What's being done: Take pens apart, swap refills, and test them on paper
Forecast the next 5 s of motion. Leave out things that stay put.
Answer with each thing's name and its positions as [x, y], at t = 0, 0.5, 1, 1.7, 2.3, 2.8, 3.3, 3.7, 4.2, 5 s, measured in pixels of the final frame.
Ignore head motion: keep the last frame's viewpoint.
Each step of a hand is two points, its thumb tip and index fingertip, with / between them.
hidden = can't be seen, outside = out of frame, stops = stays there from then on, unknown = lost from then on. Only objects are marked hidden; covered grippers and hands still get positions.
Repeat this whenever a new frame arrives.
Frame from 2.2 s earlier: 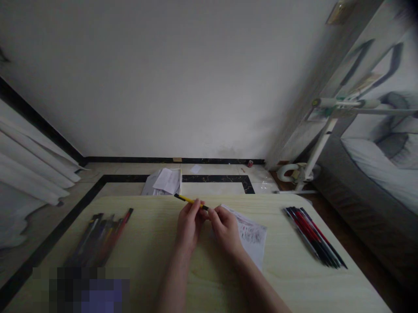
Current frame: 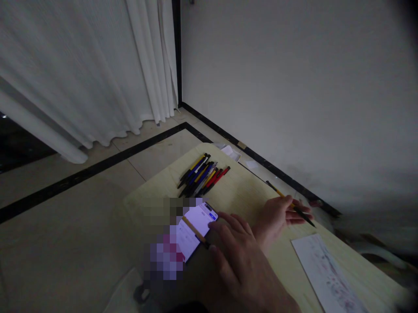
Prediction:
yellow pen with black grip: [291, 204] [292, 203] [298, 205] [315, 219] [415, 308] outside outside outside [408, 312] [330, 243]
small scribbled sheet of paper: [327, 276] [327, 276] [327, 276] [327, 276] [327, 276] [327, 276] [327, 276] [327, 276] [327, 276] [298, 269]
left hand: [290, 197]/[300, 204] [296, 199]/[302, 207] [301, 199]/[303, 206] [321, 215]/[325, 223] [326, 227]/[334, 237] [325, 228]/[338, 239] [325, 229]/[333, 239] [325, 229]/[332, 239] [326, 230]/[332, 240] [338, 239]/[336, 237]

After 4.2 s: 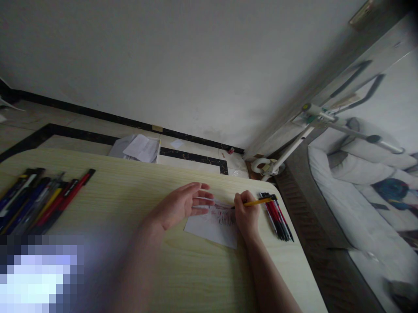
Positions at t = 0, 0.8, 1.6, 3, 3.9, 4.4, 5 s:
yellow pen with black grip: [253, 203] [204, 195] [182, 177] [178, 180] [183, 183] [177, 187] [180, 189]
small scribbled sheet of paper: [213, 223] [190, 235] [194, 235] stops
left hand: [199, 186]/[209, 188] [202, 190]/[207, 186] [176, 170]/[180, 174] [153, 168]/[171, 177] [159, 168]/[177, 176] [173, 169]/[175, 187] [179, 171]/[176, 192]
right hand: [238, 195]/[243, 206] [198, 204]/[200, 208] [197, 192]/[194, 188] [215, 185]/[206, 191] [199, 193]/[198, 193] [199, 194]/[196, 199] [203, 193]/[208, 207]

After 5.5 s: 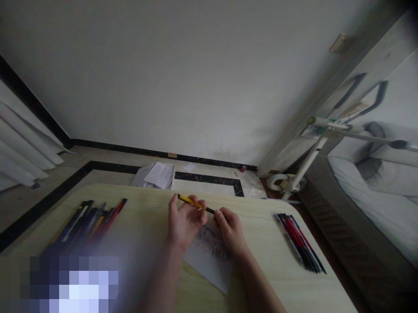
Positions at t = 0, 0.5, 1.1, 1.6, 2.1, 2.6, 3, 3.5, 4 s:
yellow pen with black grip: [199, 205] [198, 207] [198, 207] [195, 206] [184, 207] [177, 207] [185, 207] [212, 230] [253, 232]
left hand: [180, 196]/[194, 201] [181, 196]/[195, 203] [182, 196]/[194, 204] [192, 198]/[196, 203] [185, 198]/[188, 201] [181, 196]/[185, 200] [186, 196]/[192, 198] [213, 207]/[216, 216] [226, 225]/[230, 222]
right hand: [217, 212]/[216, 224] [217, 212]/[218, 224] [217, 213]/[218, 225] [215, 213]/[215, 226] [236, 204]/[228, 204] [253, 250]/[236, 246] [292, 239]/[249, 218] [233, 252]/[235, 240] [264, 247]/[259, 242]

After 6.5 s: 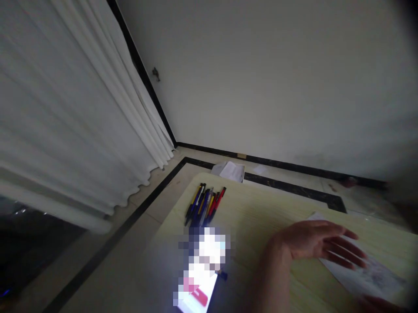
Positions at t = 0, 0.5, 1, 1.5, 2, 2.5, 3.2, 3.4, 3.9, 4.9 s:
red pen with black grip: [217, 205] [217, 205] [217, 205] [217, 205] [221, 199] [230, 204] [322, 231] [388, 294] [359, 269] [308, 204]
small scribbled sheet of paper: [356, 265] [356, 265] [356, 265] [356, 265] [356, 265] [356, 265] [356, 265] [356, 265] [363, 254] [356, 250]

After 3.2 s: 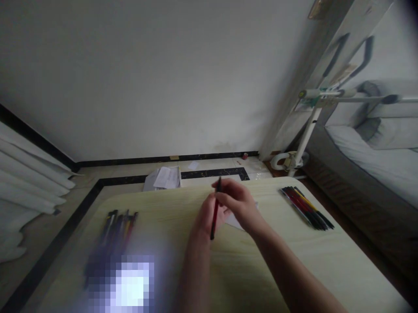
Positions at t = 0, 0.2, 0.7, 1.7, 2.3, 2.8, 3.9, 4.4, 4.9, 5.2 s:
red pen with black grip: [216, 209] [251, 228] [240, 221] [211, 189] [215, 193] [222, 194] [218, 193] [211, 190] [215, 192] [218, 194]
right hand: [216, 195]/[212, 188] [248, 210]/[242, 205] [245, 204]/[244, 202] [246, 218]/[245, 199] [239, 189]/[243, 202] [245, 186]/[248, 199] [244, 187]/[242, 200] [251, 185]/[245, 193] [246, 187]/[241, 198] [240, 189]/[244, 202]

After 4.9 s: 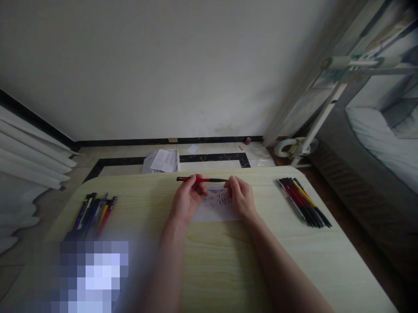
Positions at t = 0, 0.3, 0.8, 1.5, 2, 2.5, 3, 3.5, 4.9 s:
left hand: [195, 178]/[200, 177] [201, 179]/[206, 179] [191, 175]/[207, 176] [188, 176]/[203, 174] [188, 176]/[203, 174] [187, 178]/[203, 176] [184, 177]/[203, 175] [187, 177]/[202, 176] [205, 181]/[211, 179]
right hand: [232, 178]/[227, 190] [226, 180]/[229, 195] [229, 179]/[231, 193] [230, 178]/[233, 192] [230, 179]/[233, 193] [229, 179]/[231, 192] [224, 183]/[223, 184] stops

